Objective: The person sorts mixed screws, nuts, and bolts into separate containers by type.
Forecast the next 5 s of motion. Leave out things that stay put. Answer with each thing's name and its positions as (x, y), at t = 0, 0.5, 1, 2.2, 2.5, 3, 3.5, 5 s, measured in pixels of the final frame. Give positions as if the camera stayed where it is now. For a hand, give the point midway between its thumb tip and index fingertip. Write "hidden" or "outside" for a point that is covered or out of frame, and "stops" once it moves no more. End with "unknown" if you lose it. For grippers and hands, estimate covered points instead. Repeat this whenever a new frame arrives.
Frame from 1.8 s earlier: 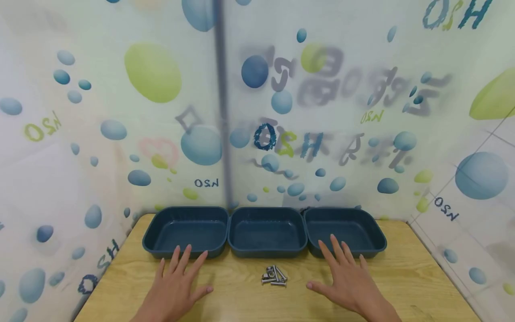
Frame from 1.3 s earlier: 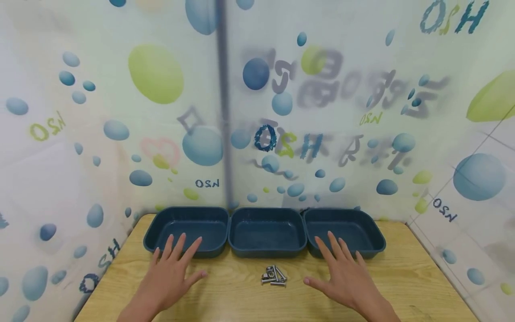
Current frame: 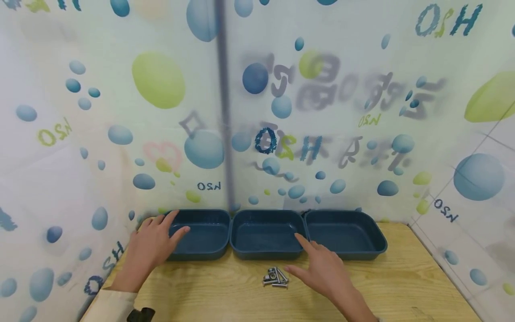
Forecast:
left hand: (179, 220) (168, 214) (162, 209) (158, 214) (158, 215) (152, 216) (153, 224) (153, 226)
right hand: (285, 251) (279, 253) (273, 256) (267, 265) (268, 269) (267, 276) (266, 282) (261, 287)

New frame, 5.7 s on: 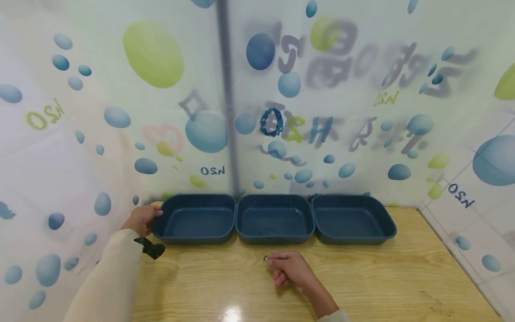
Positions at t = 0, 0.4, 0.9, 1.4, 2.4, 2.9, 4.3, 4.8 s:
silver bolt: (267, 260) (264, 253) (248, 239) (233, 229) (215, 216) (211, 213) hidden hidden
right hand: (262, 261) (258, 255) (243, 242) (228, 232) (211, 216) (207, 214) (206, 213) (211, 217)

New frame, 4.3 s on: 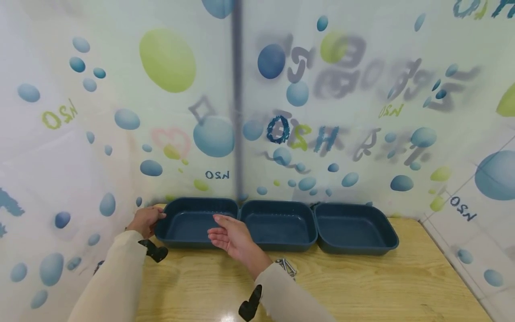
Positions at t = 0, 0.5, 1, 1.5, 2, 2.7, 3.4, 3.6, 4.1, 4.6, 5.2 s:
silver hex nut: hidden hidden hidden hidden hidden hidden hidden hidden (273, 264) (270, 262) (261, 253)
right hand: (210, 217) (216, 220) (229, 224) (245, 230) (260, 236) (264, 250) (265, 262) (265, 264) (265, 267) (262, 265) (254, 255)

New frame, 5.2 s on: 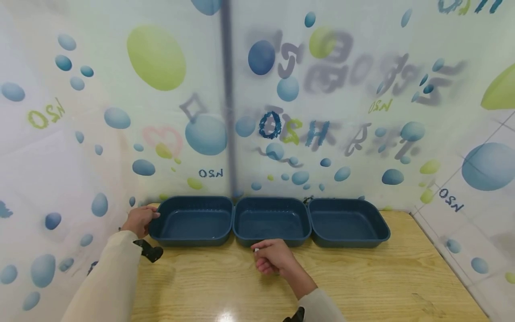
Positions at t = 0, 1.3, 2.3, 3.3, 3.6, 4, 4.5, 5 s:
silver hex nut: (256, 250) hidden (245, 237) stops
right hand: (248, 252) (245, 225) (256, 238) (268, 262) (270, 270) (271, 278) (270, 277) (268, 274)

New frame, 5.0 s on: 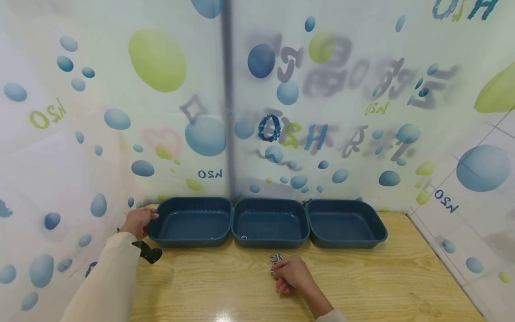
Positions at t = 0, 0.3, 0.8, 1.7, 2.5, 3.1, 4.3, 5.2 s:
long silver screw: (273, 273) (265, 253) (246, 228) (211, 228) (206, 214) stops
right hand: (267, 275) (258, 255) (240, 227) (209, 216) (213, 214) (224, 213) (268, 240) (276, 258)

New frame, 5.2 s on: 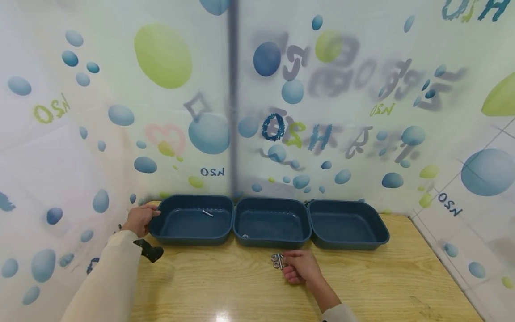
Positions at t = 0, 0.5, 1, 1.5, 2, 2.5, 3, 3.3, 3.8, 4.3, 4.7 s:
long silver screw: (282, 259) (283, 259) (282, 259) (280, 255) (262, 243) (237, 232) (220, 221) (216, 216) (210, 211) (213, 235) (213, 235)
right hand: (277, 258) (277, 260) (278, 260) (275, 255) (257, 244) (232, 234) (216, 222) (211, 217) (206, 212) (208, 212) (212, 211)

